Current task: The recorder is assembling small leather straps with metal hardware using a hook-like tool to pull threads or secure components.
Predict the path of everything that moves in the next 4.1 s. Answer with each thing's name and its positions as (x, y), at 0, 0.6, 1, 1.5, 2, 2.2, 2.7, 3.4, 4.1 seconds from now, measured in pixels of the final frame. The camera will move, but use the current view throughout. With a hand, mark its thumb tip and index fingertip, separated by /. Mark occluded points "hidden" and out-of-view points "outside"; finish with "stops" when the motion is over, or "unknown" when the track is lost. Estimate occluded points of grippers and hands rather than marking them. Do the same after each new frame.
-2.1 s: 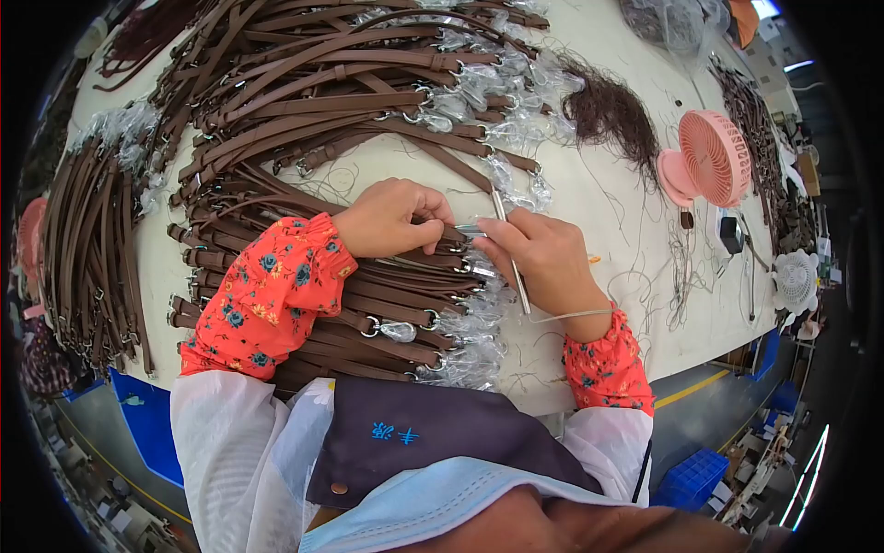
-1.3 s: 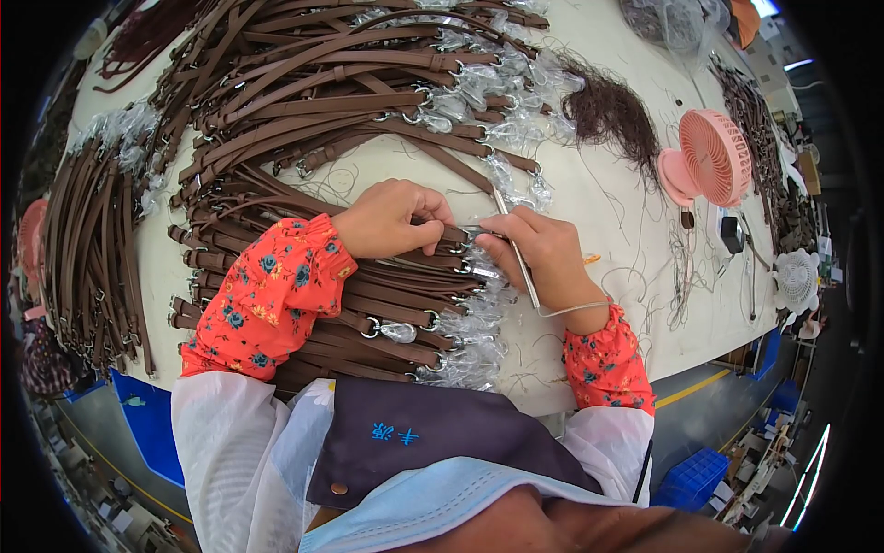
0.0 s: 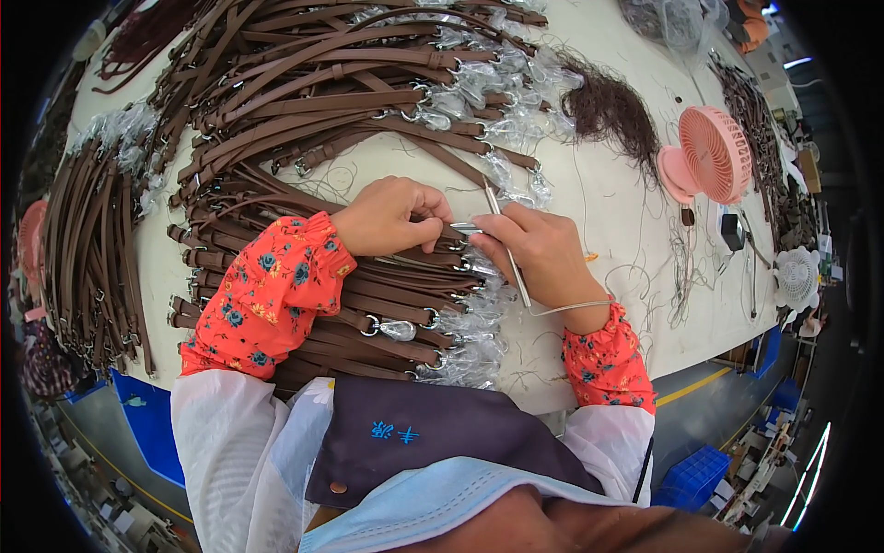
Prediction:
slim silver metal hook tool: (508, 246) (510, 246) (513, 246) (581, 241) (502, 273) (504, 275) (499, 277) (498, 277) (505, 272)
black thread snips with orange cord: (468, 227) (469, 228) (471, 226) (559, 189) (565, 208) stops
bunch of brown leather straps with plastic-wrapped clasps: (380, 296) (380, 296) (380, 296) (380, 296) (380, 296) (322, 338) (328, 328) (329, 316) (339, 310)
left hand: (435, 227)/(442, 228) (436, 227)/(440, 228) (435, 227)/(438, 228) (423, 257)/(432, 251) (385, 295)/(407, 253) (336, 382)/(372, 280) (318, 410)/(352, 341) (310, 394)/(335, 326) (340, 348)/(376, 250)
right hand: (478, 239)/(486, 227) (480, 242)/(487, 226) (480, 239)/(488, 225) (553, 219)/(555, 198) (475, 271)/(468, 255) (473, 272)/(465, 254) (468, 276)/(462, 253) (469, 277)/(464, 257) (481, 269)/(471, 254)

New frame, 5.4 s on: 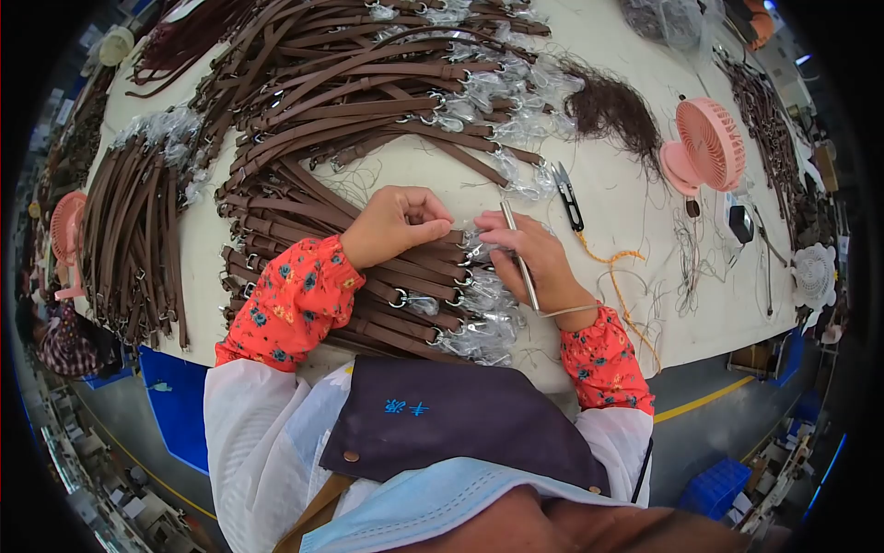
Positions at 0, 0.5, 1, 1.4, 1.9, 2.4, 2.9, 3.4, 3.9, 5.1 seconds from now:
slim silver metal hook tool: (521, 254) (516, 258) (517, 259) (517, 259) (521, 257) (549, 260) (536, 262) stops
left hand: (445, 230)/(443, 229) (447, 232)/(447, 212) (434, 233)/(449, 214) (432, 230)/(449, 215) (438, 238)/(452, 217) (440, 251)/(447, 229) stops
right hand: (496, 252)/(488, 235) (496, 255)/(485, 238) (496, 255)/(486, 238) (495, 255)/(485, 239) (498, 249)/(492, 232) (516, 248)/(506, 222) (490, 252)/(476, 244) stops

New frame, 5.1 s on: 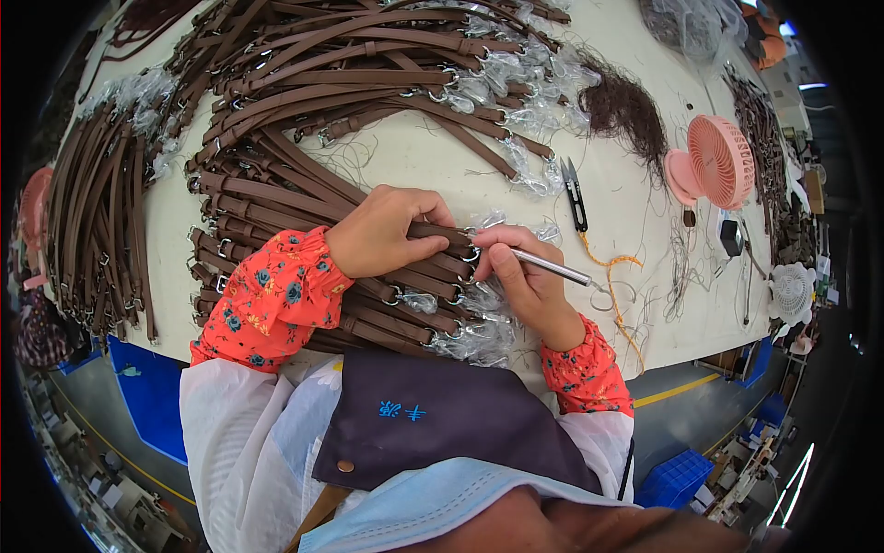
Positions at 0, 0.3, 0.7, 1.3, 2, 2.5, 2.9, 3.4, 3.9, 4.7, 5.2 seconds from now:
slim silver metal hook tool: (541, 263) (541, 261) (540, 266) (540, 266) (534, 262) (526, 257) (522, 253) (521, 249) (511, 240) hidden hidden
right hand: (492, 249)/(476, 242) (492, 246)/(476, 240) (491, 250)/(475, 243) (489, 252)/(476, 244) (505, 244)/(490, 227) (499, 238)/(485, 219) (498, 231)/(486, 212) (501, 227)/(488, 209) (490, 218)/(489, 212) unknown

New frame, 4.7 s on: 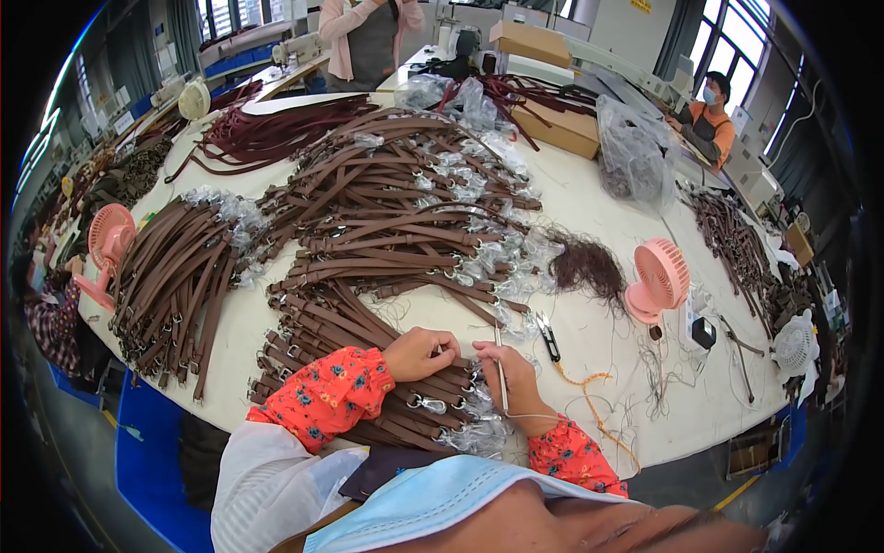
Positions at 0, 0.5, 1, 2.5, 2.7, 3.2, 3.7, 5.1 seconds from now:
bunch of brown leather straps with plastic-wrapped clasps: (373, 376) (373, 376) (373, 376) (373, 376) (373, 376) (373, 376) (373, 376) (381, 399)
left hand: (453, 353)/(455, 352) (453, 354)/(455, 353) (449, 355)/(450, 355) (449, 354)/(450, 354) (450, 353)/(453, 353) (451, 354)/(453, 352) (450, 354)/(452, 353) (441, 395)/(455, 356)

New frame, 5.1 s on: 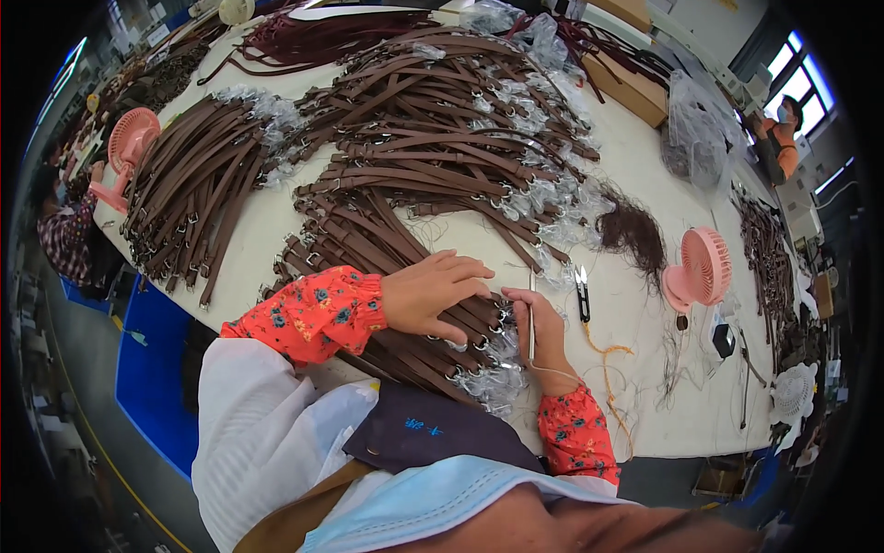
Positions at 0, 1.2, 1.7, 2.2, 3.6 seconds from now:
slim silver metal hook tool: (532, 325) (530, 325) (532, 322) (512, 339) (523, 333)
bunch of brown leather straps with plastic-wrapped clasps: (401, 325) (421, 316) (405, 317) (402, 330) (405, 325)
left hand: (463, 331)/(486, 292) (414, 332)/(471, 299) (418, 336)/(460, 315) (393, 356)/(459, 325) (439, 217)/(474, 196)
right hand: (515, 303)/(513, 296) (514, 306)/(507, 297) (515, 302)/(511, 292) (496, 327)/(494, 320) (506, 322)/(503, 313)

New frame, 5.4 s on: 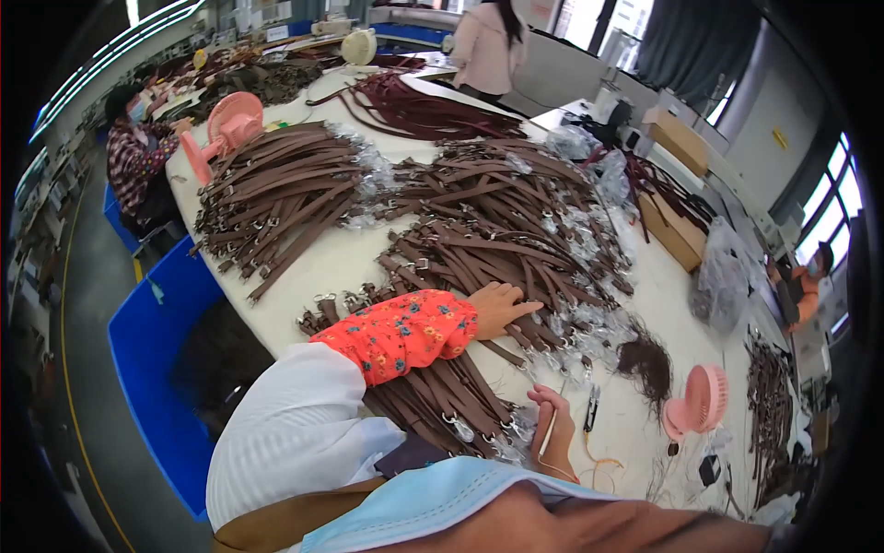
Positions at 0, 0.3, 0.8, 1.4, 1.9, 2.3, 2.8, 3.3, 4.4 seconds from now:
slim silver metal hook tool: (548, 429) (551, 427) (549, 426) (548, 427) (542, 413) (538, 415) (545, 421) (536, 430) (568, 408)
brown leather strap with metal clasp: hidden hidden hidden hidden hidden hidden (474, 299) (476, 305) (482, 332)
left hand: (511, 328)/(542, 305) (520, 329)/(546, 306) (515, 327)/(543, 304) (509, 326)/(544, 304) (509, 321)/(538, 299) (504, 319)/(537, 298) (496, 337)/(519, 337) (509, 357)/(522, 350) (516, 389)/(535, 376)
right hand: (549, 403)/(545, 394) (546, 403)/(545, 392) (543, 401)/(541, 390) (545, 403)/(545, 392) (535, 398)/(535, 389) (531, 400)/(532, 389) (531, 405)/(534, 396) (519, 417)/(526, 407) (556, 389)/(557, 379)

